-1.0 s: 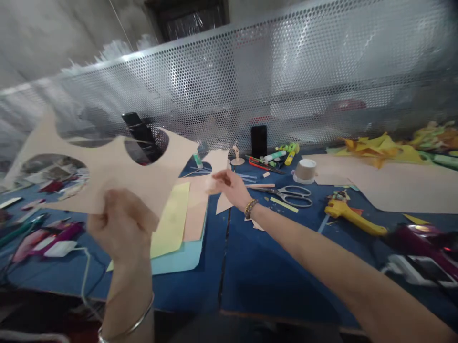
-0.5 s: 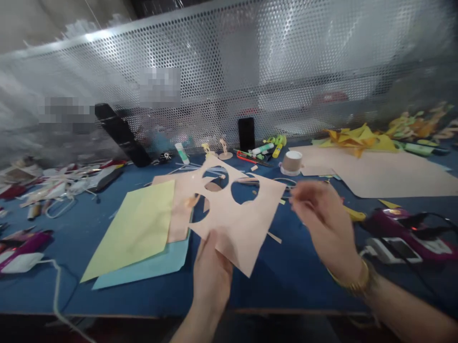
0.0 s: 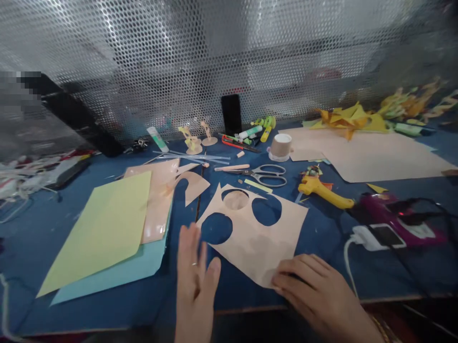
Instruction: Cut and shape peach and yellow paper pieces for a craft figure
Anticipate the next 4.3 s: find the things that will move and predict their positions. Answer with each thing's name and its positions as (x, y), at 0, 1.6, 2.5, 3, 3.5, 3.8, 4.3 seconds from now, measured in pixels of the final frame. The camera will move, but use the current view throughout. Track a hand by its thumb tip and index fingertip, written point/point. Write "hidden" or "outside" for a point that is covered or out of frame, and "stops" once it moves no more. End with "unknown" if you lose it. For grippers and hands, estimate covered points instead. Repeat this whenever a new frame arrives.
peach paper sheet with round holes: (254, 232) (104, 75) (159, 172) (151, 195) (143, 206) stops
yellow paper sheet: (104, 227) (104, 227) (104, 227) (70, 235) hidden (264, 237) (266, 240)
left hand: (212, 255)/(186, 228) (43, 65)/(64, 80) (134, 196)/(127, 190) (92, 248)/(94, 250) (129, 207)/(149, 200) (249, 287)/(261, 279) (260, 308)/(269, 307)
right hand: (282, 281)/(274, 285) (275, 287)/(262, 277) (170, 135)/(175, 137) (152, 182)/(154, 175) (162, 272)/(157, 252) (288, 342)/(270, 331) (285, 309)/(278, 312)

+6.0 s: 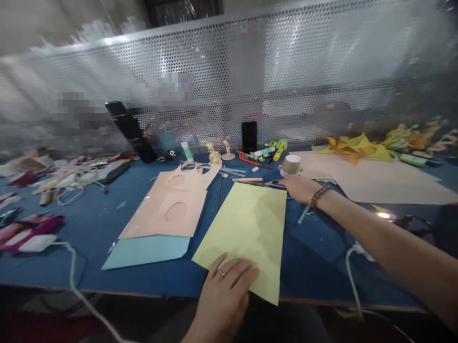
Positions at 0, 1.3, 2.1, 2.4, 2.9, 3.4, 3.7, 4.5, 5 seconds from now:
yellow paper sheet: (247, 233) (247, 228) (251, 216) (252, 217) (249, 210) (249, 210) (248, 209) (249, 215) (265, 227)
silver scissors: hidden (266, 180) (281, 181) stops
left hand: (240, 280)/(261, 274) (224, 271)/(230, 258) (224, 233)/(213, 215) (223, 235)/(220, 219) (266, 264)/(266, 267) (261, 266)/(267, 266) (259, 263)/(263, 265) (262, 270)/(267, 264) (229, 258)/(240, 255)

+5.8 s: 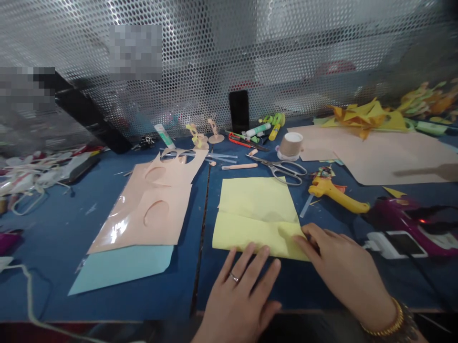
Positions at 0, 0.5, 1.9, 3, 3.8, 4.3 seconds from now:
left hand: (271, 292)/(277, 262) (280, 302)/(273, 254) (277, 300)/(269, 251) (242, 263)/(254, 253) (252, 276)/(258, 260) (258, 282)/(261, 261)
right hand: (300, 235)/(305, 242) (299, 240)/(302, 218) (284, 267)/(268, 249) (284, 267)/(270, 254) (282, 277)/(261, 256) (274, 276)/(263, 259)

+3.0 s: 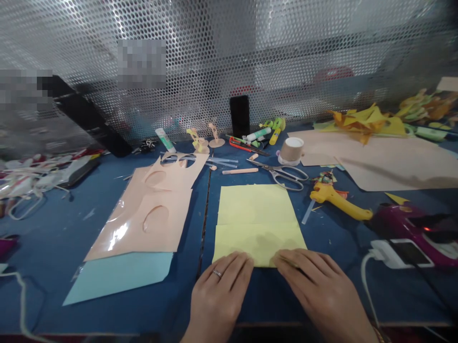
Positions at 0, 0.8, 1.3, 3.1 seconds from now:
left hand: (244, 273)/(256, 262) (254, 286)/(260, 269) (260, 292)/(263, 270) (232, 256)/(213, 231)
right hand: (287, 277)/(272, 263) (285, 288)/(263, 265) (277, 286)/(265, 268) (283, 174)/(285, 178)

